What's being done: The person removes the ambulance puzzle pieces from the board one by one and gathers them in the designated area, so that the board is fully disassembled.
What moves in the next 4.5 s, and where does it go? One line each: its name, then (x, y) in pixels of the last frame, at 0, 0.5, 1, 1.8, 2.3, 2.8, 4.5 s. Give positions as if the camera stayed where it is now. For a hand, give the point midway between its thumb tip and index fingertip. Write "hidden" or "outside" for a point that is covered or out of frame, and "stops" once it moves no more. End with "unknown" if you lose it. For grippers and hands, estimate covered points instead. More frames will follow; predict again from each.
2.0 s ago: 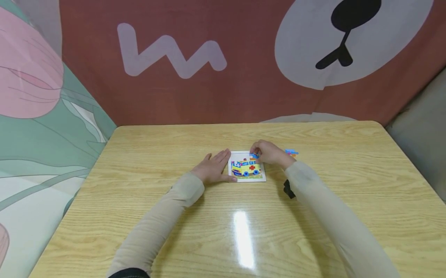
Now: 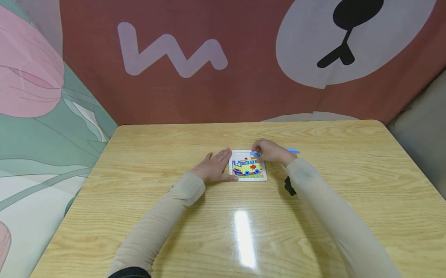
blue and orange puzzle piece: (255, 156) (255, 155) (255, 155) (254, 155) (255, 156) (264, 152) (303, 147)
right hand: (256, 156) (256, 157) (256, 157) (255, 155) (258, 154) (268, 150) (309, 145)

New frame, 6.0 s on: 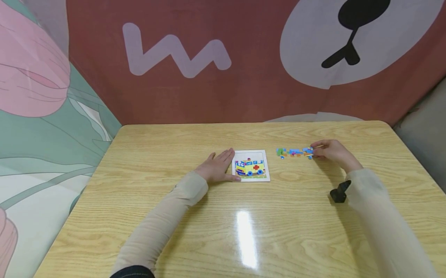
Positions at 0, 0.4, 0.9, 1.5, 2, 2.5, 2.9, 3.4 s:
right hand: (314, 150) (313, 151) (313, 149) (282, 148) (255, 156) (245, 163) stops

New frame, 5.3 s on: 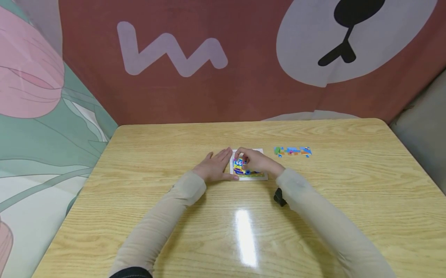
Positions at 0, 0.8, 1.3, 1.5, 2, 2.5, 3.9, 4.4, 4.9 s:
ambulance windshield puzzle piece: (238, 162) (238, 162) (238, 161) (242, 159) (260, 153) (275, 150) (282, 159) stops
right hand: (241, 164) (241, 162) (242, 160) (245, 157) (264, 149) (280, 147) (288, 156) stops

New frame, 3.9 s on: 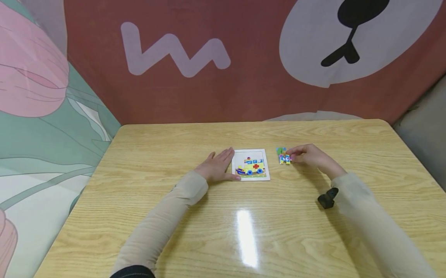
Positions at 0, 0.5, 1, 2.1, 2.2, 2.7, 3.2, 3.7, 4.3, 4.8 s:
right hand: (290, 157) (291, 157) (291, 158) (279, 155) (276, 155) (260, 160) (253, 162) (250, 165) stops

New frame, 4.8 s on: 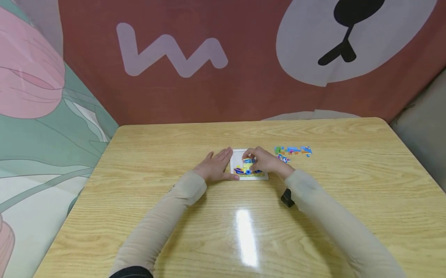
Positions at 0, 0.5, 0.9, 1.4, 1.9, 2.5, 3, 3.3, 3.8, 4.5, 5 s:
yellow puzzle piece with window and siren: (248, 161) (248, 161) (248, 162) (247, 162) (247, 162) (255, 159) (266, 158) (276, 156) (287, 155) (295, 158) (296, 160)
right hand: (248, 164) (248, 164) (248, 164) (248, 164) (248, 161) (259, 156) (270, 154) (279, 151) (292, 150) (300, 154) (301, 156)

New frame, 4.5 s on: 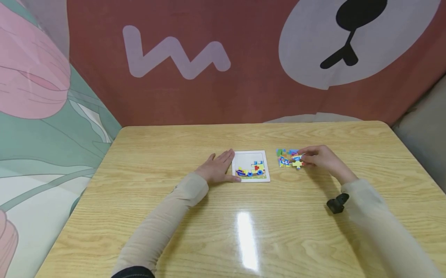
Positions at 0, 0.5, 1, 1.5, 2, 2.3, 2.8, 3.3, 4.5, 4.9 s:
right hand: (302, 156) (303, 158) (303, 159) (302, 160) (302, 159) (301, 160) (301, 162) (302, 162) (283, 159) (268, 163)

